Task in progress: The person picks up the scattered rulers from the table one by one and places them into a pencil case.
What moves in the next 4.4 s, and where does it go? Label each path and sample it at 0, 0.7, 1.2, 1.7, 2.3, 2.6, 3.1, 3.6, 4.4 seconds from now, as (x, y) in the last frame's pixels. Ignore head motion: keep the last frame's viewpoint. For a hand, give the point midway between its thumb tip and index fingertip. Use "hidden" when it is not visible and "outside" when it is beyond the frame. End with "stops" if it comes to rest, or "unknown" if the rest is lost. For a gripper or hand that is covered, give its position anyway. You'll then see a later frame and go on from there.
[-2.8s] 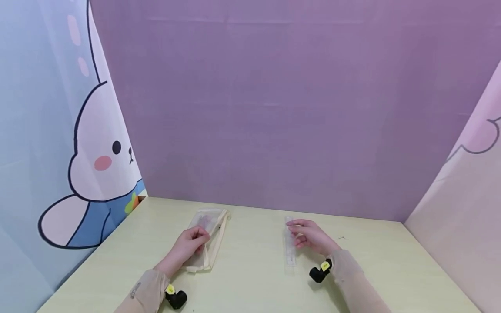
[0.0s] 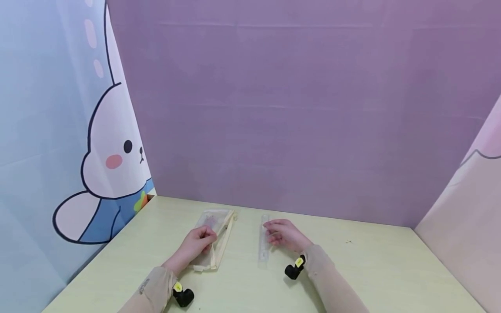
clear plastic ruler: (265, 239) (254, 237) (244, 238) (233, 238) (224, 237) hidden hidden hidden hidden
right hand: (263, 229) (253, 227) (242, 229) (233, 229) (224, 229) stops

